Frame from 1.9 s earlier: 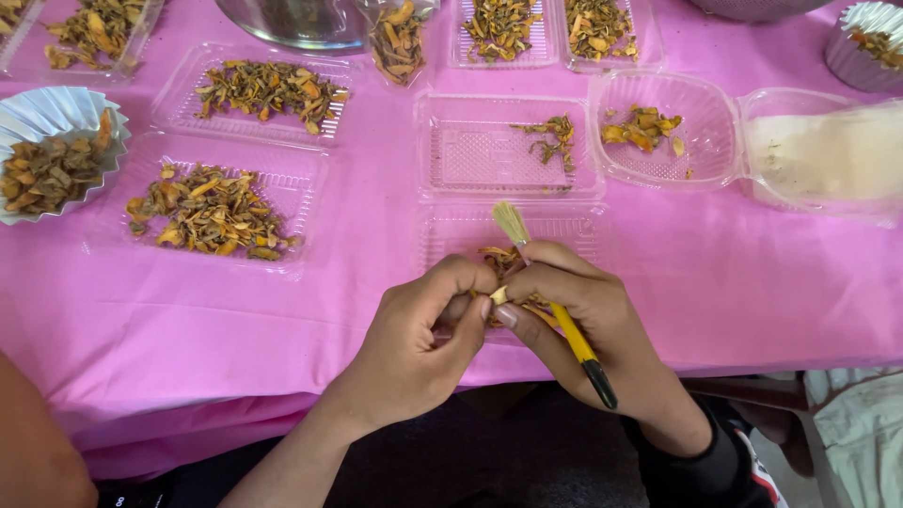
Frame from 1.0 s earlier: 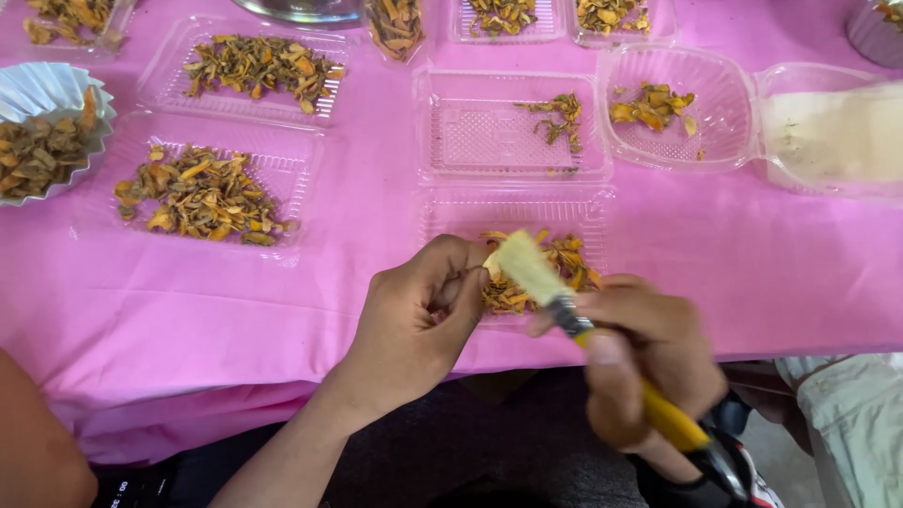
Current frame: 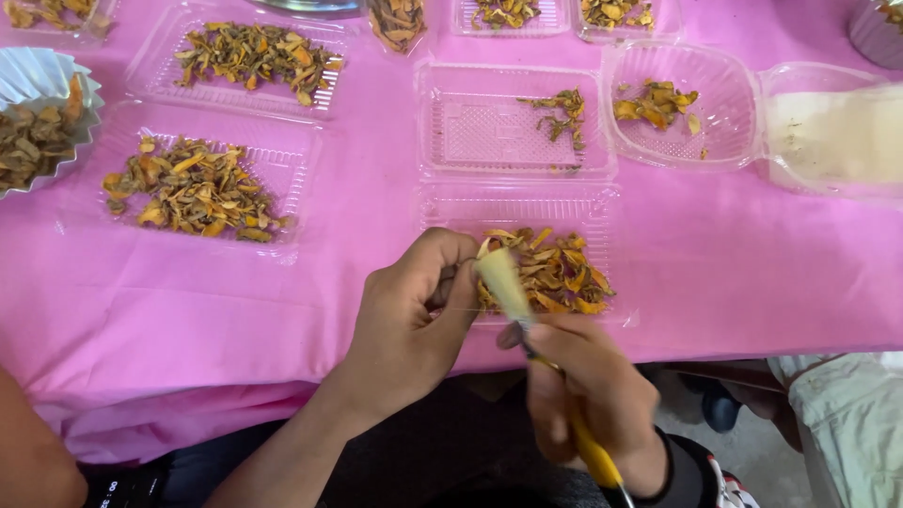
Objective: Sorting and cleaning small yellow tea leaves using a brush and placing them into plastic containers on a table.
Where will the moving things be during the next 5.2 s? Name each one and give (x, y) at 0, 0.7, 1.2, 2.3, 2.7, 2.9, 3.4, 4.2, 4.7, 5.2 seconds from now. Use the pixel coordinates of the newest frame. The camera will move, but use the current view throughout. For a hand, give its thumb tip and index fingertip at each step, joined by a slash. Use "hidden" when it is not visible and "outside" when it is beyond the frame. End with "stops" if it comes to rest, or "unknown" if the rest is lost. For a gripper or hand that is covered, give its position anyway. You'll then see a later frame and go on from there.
yellow-handled paintbrush: (557, 388) (578, 388) (564, 326) (626, 280) (648, 291) (609, 302) (568, 294) (582, 380) (574, 393) (547, 388)
small pale yellow tea leaf: (484, 250) (486, 256) (506, 286) (658, 143) stops
curled orange-yellow tea leaf: hidden hidden hidden hidden (570, 286) (527, 287) (489, 284) (466, 274) (462, 270) (453, 271)
left hand: (479, 272)/(482, 286) (483, 275)/(489, 285) (497, 300)/(506, 304) (450, 270)/(442, 229) (452, 272)/(458, 254) (503, 313)/(502, 290) (474, 307)/(463, 321) (451, 303)/(445, 312) (451, 299)/(442, 309) (447, 304)/(438, 311)
right hand: (534, 327)/(496, 349) (566, 367)/(539, 325) (525, 300)/(522, 284) (574, 294)/(560, 260) (587, 285)/(588, 284) (546, 295)/(550, 294) (509, 291)/(514, 291) (551, 322)/(526, 362) (583, 386)/(542, 334) (527, 357)/(505, 334)

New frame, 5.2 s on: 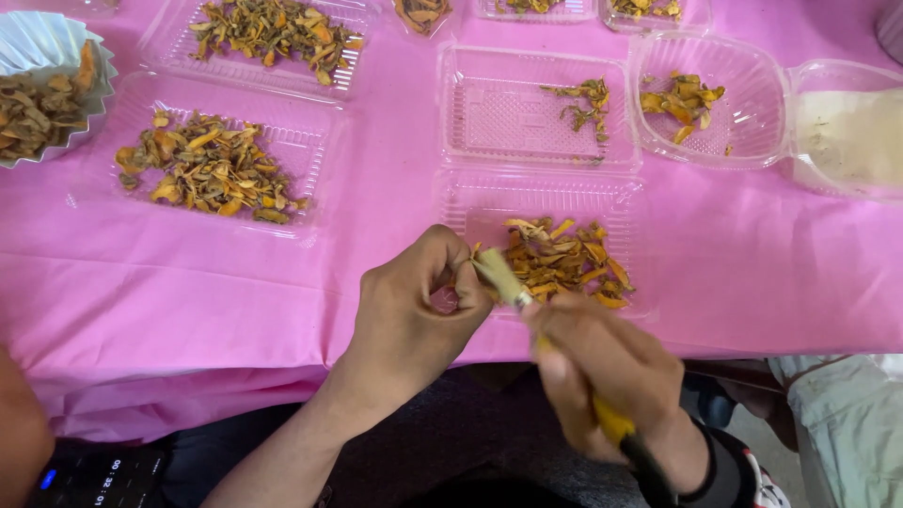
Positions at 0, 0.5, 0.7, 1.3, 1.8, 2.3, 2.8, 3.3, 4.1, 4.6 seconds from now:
yellow-handled paintbrush: (576, 375) (612, 366) (593, 380) (557, 305) (578, 279) (565, 282) (623, 364) (645, 376) (567, 414) (565, 406)
curled orange-yellow tea leaf: (477, 255) (481, 260) (480, 259) (482, 277) (505, 270) (509, 277) (497, 270) stops
left hand: (469, 289)/(462, 296) (464, 286)/(457, 295) (470, 288)/(458, 297) (469, 289)/(460, 302) (497, 290)/(498, 289) (488, 298)/(489, 304) (480, 302)/(480, 309) (477, 302)/(479, 306) (482, 299)/(465, 307) (479, 294)/(469, 309)
right hand: (557, 344)/(532, 320) (627, 347)/(590, 304) (585, 358)/(544, 326) (530, 302)/(492, 253) (546, 272)/(519, 268) (531, 269)/(515, 278) (594, 331)/(589, 324) (643, 348)/(638, 327) (558, 402)/(555, 384) (545, 380)/(537, 369)

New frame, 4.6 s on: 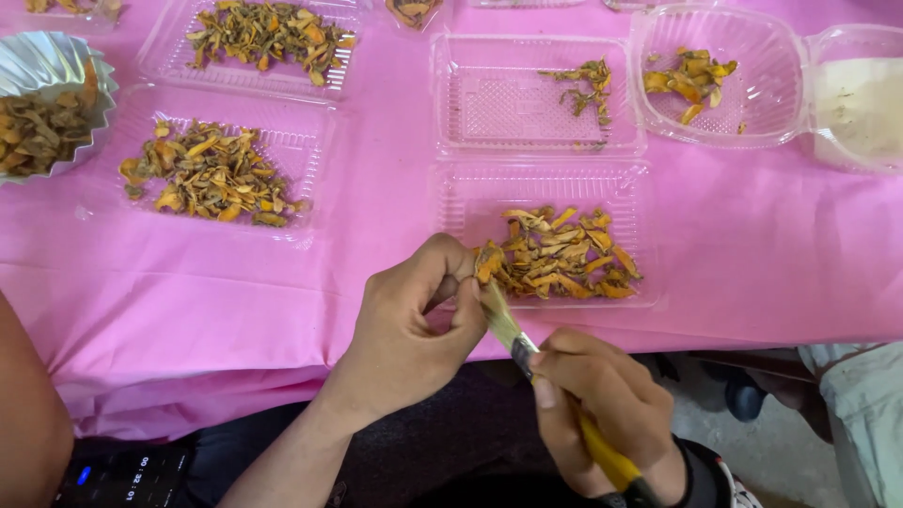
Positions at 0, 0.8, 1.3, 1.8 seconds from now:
yellow-handled paintbrush: (567, 402) (645, 365) (639, 390) (576, 302)
curled orange-yellow tea leaf: (488, 262) (491, 273) (490, 269) (503, 277)
left hand: (475, 289)/(463, 305) (469, 308)/(460, 314) (474, 306)/(459, 317) (481, 322)/(488, 321)
right hand: (546, 375)/(537, 364) (631, 325)/(619, 306) (634, 374)/(613, 344) (537, 298)/(521, 263)

